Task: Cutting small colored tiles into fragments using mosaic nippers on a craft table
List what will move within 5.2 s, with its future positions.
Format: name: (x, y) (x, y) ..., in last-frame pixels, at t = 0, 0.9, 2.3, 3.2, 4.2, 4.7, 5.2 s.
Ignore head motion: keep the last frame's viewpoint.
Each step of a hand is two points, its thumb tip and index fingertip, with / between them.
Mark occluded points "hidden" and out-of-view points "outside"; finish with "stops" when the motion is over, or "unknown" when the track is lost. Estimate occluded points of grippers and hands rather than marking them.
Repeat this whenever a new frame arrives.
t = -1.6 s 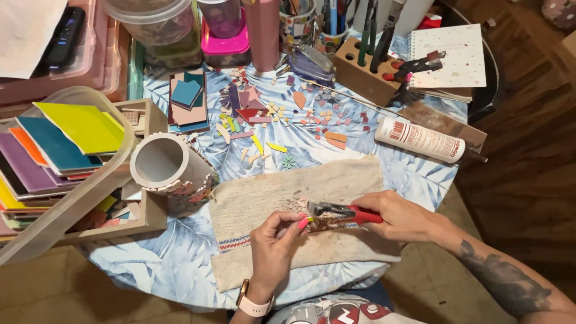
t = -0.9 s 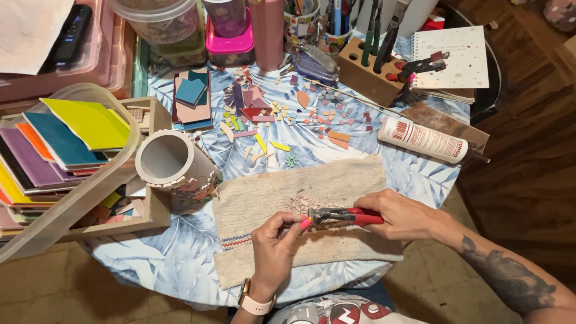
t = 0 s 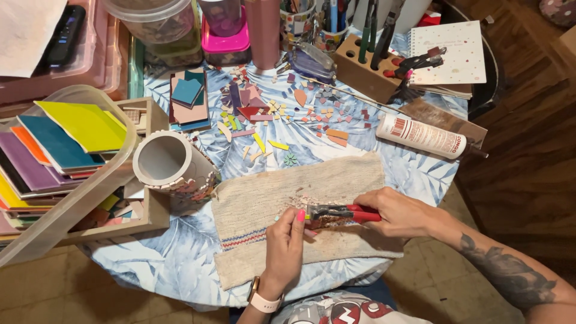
red-handled mosaic nippers: (343, 213) (342, 211) (322, 215) (360, 206) (356, 222) (356, 226) (360, 227)
small yellow tile piece: (308, 217) (304, 213) hidden hidden (321, 214) (324, 217) (326, 221)
left hand: (302, 214)/(308, 226) (284, 209)/(308, 194) (261, 234)/(268, 213) (331, 223)/(336, 237) (317, 210)/(312, 231) (319, 214)/(313, 230) (321, 217)/(315, 233)
right hand: (364, 222)/(370, 221) (362, 219)/(366, 218) (312, 238)/(314, 215) (334, 231)/(338, 211) (374, 231)/(364, 226) (370, 236)/(361, 225) (378, 238)/(371, 234)

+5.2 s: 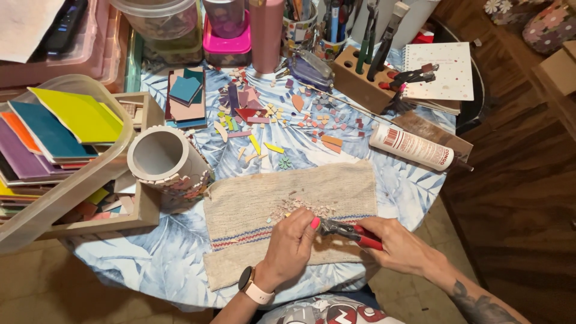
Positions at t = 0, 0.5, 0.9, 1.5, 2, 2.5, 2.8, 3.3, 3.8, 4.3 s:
red-handled mosaic nippers: (351, 233) (352, 235) (352, 237) (340, 238) (337, 240) (341, 242) (344, 243) (344, 243) (349, 245) (350, 245)
small yellow tile piece: (320, 226) (315, 225) (312, 224) (306, 223) (300, 228) (305, 232) (309, 233) (311, 234) (316, 237) (317, 239)
left hand: (315, 221)/(308, 237) (314, 224)/(309, 239) (316, 229)/(309, 233) (303, 223)/(301, 232) (294, 226)/(290, 239) (300, 231)/(296, 242) (304, 232)/(300, 240) (306, 233)/(300, 242) (312, 234)/(303, 242) (313, 236)/(303, 240)
right hand: (368, 245)/(362, 241) (368, 242)/(350, 228) (368, 245)/(350, 230) (351, 249)/(336, 236) (340, 249)/(334, 232) (352, 251)/(341, 238) (354, 251)/(342, 232) (355, 250)/(343, 237) (350, 249)/(346, 242) (366, 250)/(347, 234)

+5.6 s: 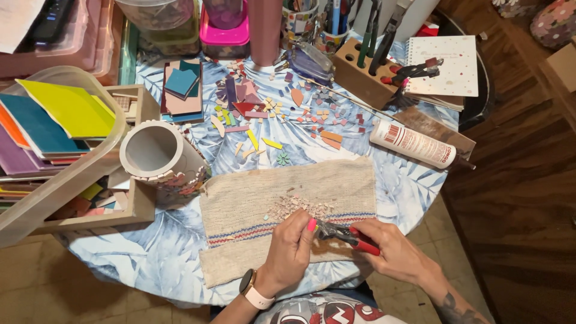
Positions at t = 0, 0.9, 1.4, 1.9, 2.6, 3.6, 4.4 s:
red-handled mosaic nippers: (348, 237) (355, 241) (356, 241) (375, 218) (359, 224) (347, 230) (348, 237)
small yellow tile piece: (317, 228) (321, 233) (324, 237) (327, 239) hidden hidden hidden
left hand: (312, 222)/(306, 239) (323, 229)/(313, 235) (324, 228)/(316, 235) (329, 232)/(316, 250) (326, 227)/(331, 243) (303, 224)/(300, 241) (311, 230)/(303, 243)
right hand: (359, 248)/(350, 227) (368, 252)/(356, 237) (366, 248)/(355, 235) (336, 237)/(342, 220) (328, 239)/(329, 220) (362, 239)/(351, 230) (360, 242)/(359, 241)

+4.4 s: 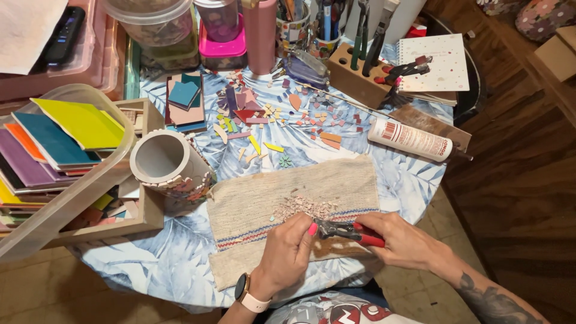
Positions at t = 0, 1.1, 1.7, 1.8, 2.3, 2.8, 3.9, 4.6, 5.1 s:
red-handled mosaic nippers: (351, 233) (351, 234) (352, 234) (352, 234) (355, 236) (353, 236) (382, 174) (388, 180) (385, 180)
small yellow tile piece: hidden hidden hidden hidden (322, 233) hidden hidden (263, 164) (263, 164)
left hand: (314, 227)/(307, 241) (313, 226)/(307, 242) (316, 227)/(309, 243) (316, 229)/(310, 243) (318, 229)/(312, 246) (315, 230)/(310, 247) (262, 156)/(251, 161) (250, 229)/(248, 221) (264, 264)/(254, 270)
right hand: (362, 238)/(362, 236) (367, 240)/(360, 235) (365, 240)/(358, 233) (365, 241)/(356, 232) (370, 243)/(363, 240) (365, 241)/(358, 235) (376, 187)/(367, 188) (375, 195)/(369, 194) (374, 196)/(370, 192)

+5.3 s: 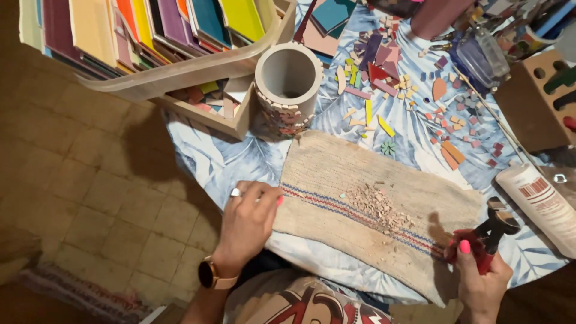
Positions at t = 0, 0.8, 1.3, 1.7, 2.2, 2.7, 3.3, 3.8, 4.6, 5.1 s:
red-handled mosaic nippers: (487, 237) (461, 259) (456, 250) (445, 245) (426, 233) (430, 232) (447, 227) (463, 232) (463, 236) (466, 247)
tiny yellow tile offcut: hidden (309, 189) (309, 189) (340, 214) (379, 245) (382, 240) hidden hidden hidden hidden
narrow yellow tile piece: (370, 129) (370, 129) (370, 129) (370, 129) (370, 129) (370, 129) (370, 129) (378, 146) (392, 180) (396, 225)
left hand: (278, 198)/(279, 191) (300, 186)/(297, 184) (318, 196)/(296, 191) (341, 207)/(329, 206) (395, 257)/(387, 241) (388, 252)/(383, 238) (371, 213)/(362, 203) (370, 127)/(368, 126) (403, 176)/(398, 180) (405, 232)/(408, 228)
right hand: (461, 244)/(460, 235) (441, 269)/(445, 247) (437, 263)/(439, 245) (419, 259)/(416, 249) (399, 253)/(398, 240) (401, 246)/(404, 238) (421, 238)/(421, 229) (434, 241)/(434, 236) (435, 247)/(436, 241) (434, 259)/(434, 247)

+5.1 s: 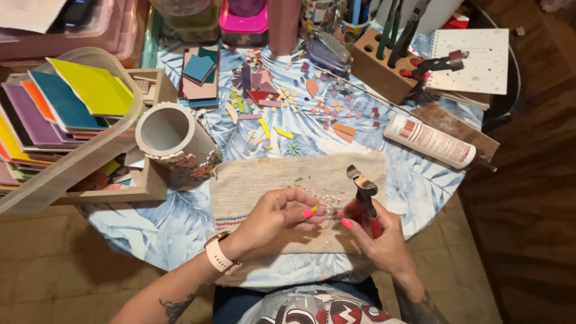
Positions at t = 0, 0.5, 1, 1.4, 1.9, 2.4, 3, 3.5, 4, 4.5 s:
red-handled mosaic nippers: (364, 200) (347, 205) (357, 206) (363, 219) (357, 223) (357, 225) (358, 221) (360, 222) (362, 223) (360, 230)
narrow yellow tile piece: (314, 209) (322, 222) (326, 218) (319, 218) (321, 218) (322, 218) (324, 216) (326, 217) (328, 216) (322, 226)
left hand: (312, 211)/(317, 207) (313, 226)/(318, 208) (322, 214)/(328, 230) (314, 213)/(305, 226) (317, 214)/(309, 227) (318, 217)/(309, 225) (321, 213)/(316, 231) (322, 212)/(318, 232) (324, 212)/(313, 229) (321, 218)/(318, 222)
right hand: (344, 221)/(344, 211) (329, 224)/(328, 206) (339, 219)/(337, 205) (382, 229)/(366, 219) (378, 233)/(359, 215) (377, 237)/(360, 222) (379, 234)/(363, 221) (381, 231)/(379, 231) (383, 232)/(365, 222) (374, 242)/(363, 226)

